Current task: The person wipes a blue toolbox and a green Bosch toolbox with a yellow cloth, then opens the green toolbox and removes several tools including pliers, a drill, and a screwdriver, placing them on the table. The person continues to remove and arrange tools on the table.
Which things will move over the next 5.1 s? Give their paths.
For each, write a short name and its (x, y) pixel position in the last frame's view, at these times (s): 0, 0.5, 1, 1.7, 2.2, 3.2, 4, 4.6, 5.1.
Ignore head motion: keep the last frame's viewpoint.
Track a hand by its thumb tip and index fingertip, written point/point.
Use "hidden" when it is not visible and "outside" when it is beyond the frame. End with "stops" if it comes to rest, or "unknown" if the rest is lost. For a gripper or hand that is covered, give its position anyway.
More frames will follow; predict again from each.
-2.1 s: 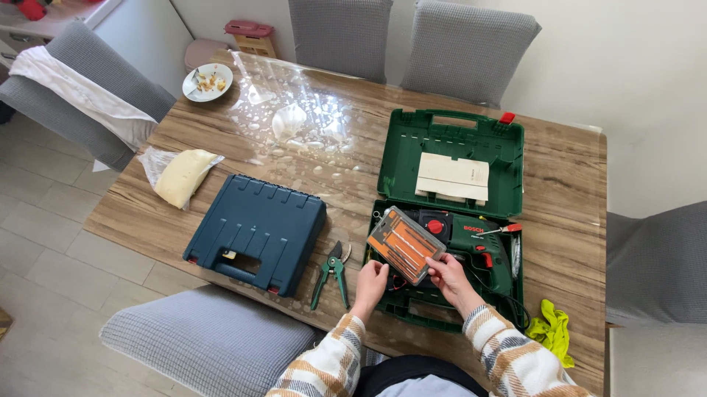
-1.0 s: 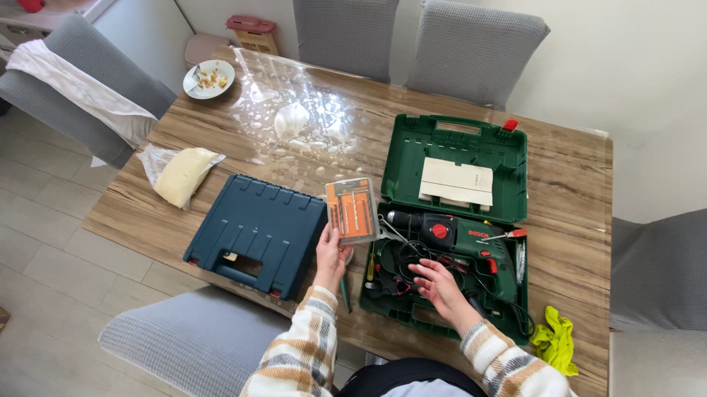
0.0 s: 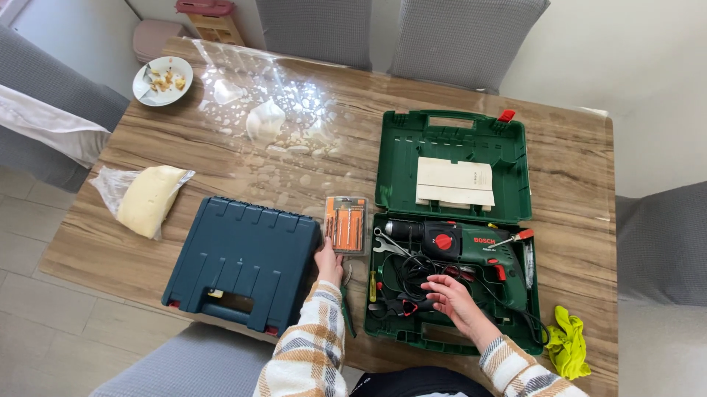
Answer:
yellow-handled screwdriver: (372, 281) (372, 281) hidden hidden (378, 273) (373, 273) (318, 292) (317, 289) (309, 287)
left hand: (327, 235)/(329, 237) (333, 235)/(321, 246) (380, 290)/(371, 284) (377, 291)/(372, 287) (371, 284)/(371, 286) (374, 287)/(370, 290) (315, 307)/(312, 308) (314, 303)/(308, 303) (372, 287)/(374, 279)
right hand: (430, 284)/(428, 279) (429, 286)/(428, 281) (432, 297)/(430, 291) (443, 310)/(440, 303) (443, 313)/(440, 306) (445, 318)/(441, 311) (434, 320)/(431, 314) (441, 315)/(437, 308) (490, 277)/(495, 268)

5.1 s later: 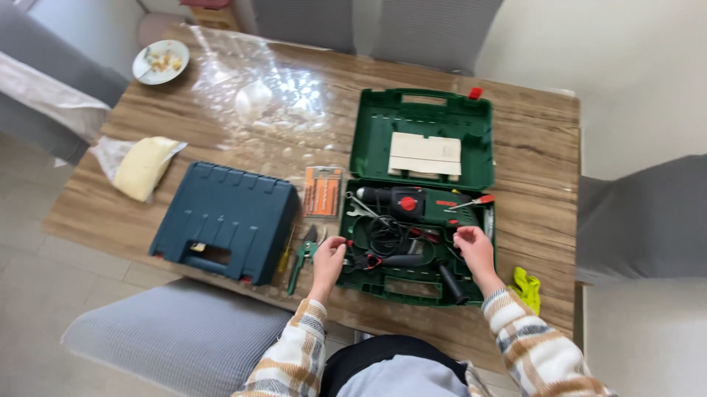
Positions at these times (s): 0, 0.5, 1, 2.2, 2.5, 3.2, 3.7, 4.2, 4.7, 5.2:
red-handled screwdriver: (475, 202) (470, 200) (472, 199) (331, 245) (290, 252) stops
black screw-in side handle: (453, 283) (453, 283) (453, 283) (453, 283) (453, 283) (453, 283) (453, 283) (451, 274) (451, 265) (385, 234)
left hand: (343, 246)/(345, 240) (388, 255)/(393, 250) (392, 259)/(396, 256) (333, 251)/(329, 246) (293, 261)/(286, 259) (294, 266)/(288, 264) (320, 251)/(316, 245) (402, 257)/(405, 254) (411, 266)/(414, 262) (396, 245)/(391, 243)
right hand: (453, 239)/(458, 231) (480, 210)/(474, 193) (480, 201)/(479, 199) (356, 253)/(355, 245) (367, 262)/(364, 256) (382, 271)/(380, 260) (405, 267)/(403, 258) (451, 283)/(461, 274) (455, 276)/(463, 270) (391, 260)/(393, 238)

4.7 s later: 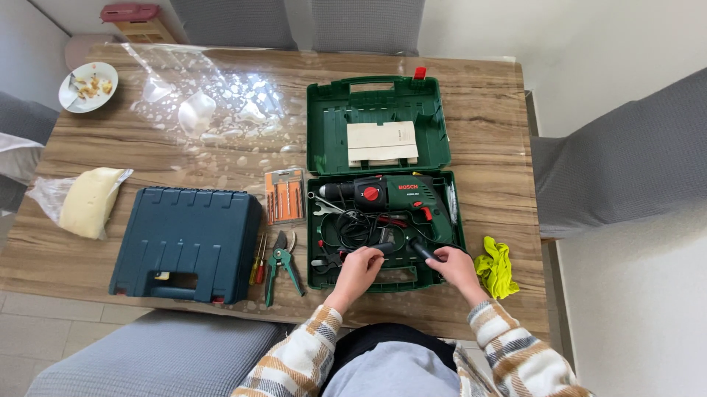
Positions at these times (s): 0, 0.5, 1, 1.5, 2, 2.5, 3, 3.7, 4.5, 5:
black screw-in side handle: (422, 250) (352, 232) (284, 208) (283, 197) (281, 193) (281, 201) stops
flat silver open-end wrench: (328, 210) (328, 210) (328, 210) (328, 210) (328, 210) (328, 210) (320, 210) (300, 233) (279, 256) (274, 248)
left hand: (380, 260)/(383, 256) (364, 241)/(359, 239) (294, 217)/(284, 214) (287, 205)/(279, 210) (287, 195)/(276, 191) (312, 218)/(315, 218) (317, 218)/(314, 211) (309, 216)/(305, 216) (263, 267)/(270, 272) (268, 262)/(267, 263)
right hand: (426, 261)/(434, 253) (361, 257)/(360, 235) (364, 256)/(362, 247) (374, 250)/(372, 246) (368, 247)/(365, 242) (369, 247)/(367, 243) (370, 250)/(367, 242) (371, 258)/(367, 251) (364, 269)/(361, 263) (350, 234)/(346, 227)

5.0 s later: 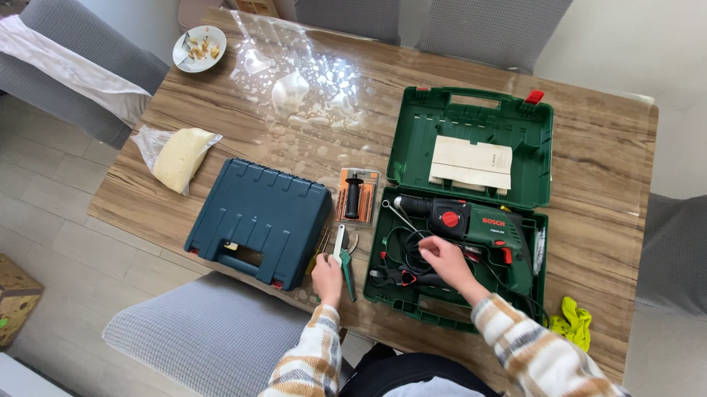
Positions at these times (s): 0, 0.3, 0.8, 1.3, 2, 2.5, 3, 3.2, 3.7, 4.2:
thin dark drill bit: hidden hidden hidden (411, 216) (383, 237) (318, 244) stops
left hand: (330, 257)/(328, 257) (357, 252)/(358, 248) (374, 259)/(377, 255) (373, 259)/(376, 256) (377, 253)/(373, 242) (335, 259)/(335, 255) (318, 264)/(320, 266) (317, 267)/(320, 265) (324, 263)/(323, 259) (350, 252)/(348, 247)
right hand: (421, 252)/(418, 244) (410, 225)/(405, 214) (402, 224)/(400, 219) (412, 218)/(409, 209) (391, 230)/(389, 226) (370, 248)/(365, 234) (385, 253)/(380, 246) (389, 252)/(385, 246) (402, 238)/(398, 232) (397, 228)/(398, 220)

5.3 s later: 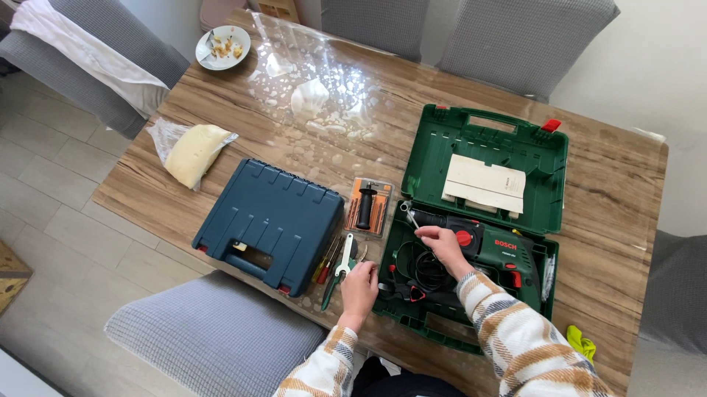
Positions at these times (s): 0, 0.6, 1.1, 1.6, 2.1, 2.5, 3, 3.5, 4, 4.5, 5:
silver socket wrench: (412, 218) (377, 232) (345, 248) stops
left hand: (375, 272)/(377, 268) (381, 265)/(383, 261) (342, 275)/(343, 276) (335, 273)/(335, 278) (333, 278)/(330, 277) (370, 275)/(368, 269) (427, 296)/(428, 291) (434, 307)/(437, 302) (432, 312)/(434, 306) (429, 310)/(431, 306) (426, 312)/(427, 307)
right hand: (422, 240)/(416, 232) (374, 253)/(374, 243) (379, 268)/(380, 258) (393, 277)/(391, 268) (406, 280)/(404, 273) (423, 295)/(421, 288) (485, 294)/(486, 283) (479, 278)/(480, 267) (474, 276)/(475, 263) (470, 274)/(477, 269) (471, 275)/(481, 268)

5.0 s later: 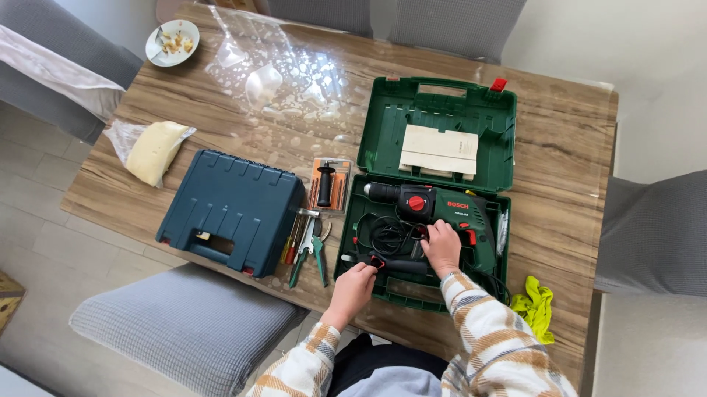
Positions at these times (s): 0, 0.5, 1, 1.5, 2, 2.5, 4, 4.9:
dark red-handled screwdriver: (423, 233) (439, 244) (375, 252) (284, 241) stops
slim silver metal bit: hidden (433, 230) (433, 230) (433, 230) (433, 230) (433, 230) (424, 222) (301, 229)
left hand: (375, 277)/(375, 273) (379, 275)/(381, 270) (373, 267)/(371, 258) (293, 255)/(286, 256) (293, 255)/(290, 257) (324, 242)/(323, 235) (378, 262)/(380, 258) (307, 243)/(305, 239)
right hand: (423, 240)/(430, 232) (441, 254)/(451, 253) (372, 253)/(377, 254) (374, 266)/(373, 261) (386, 267)/(384, 262) (432, 241)/(432, 237) (432, 225)/(432, 227) (368, 249)/(367, 245)

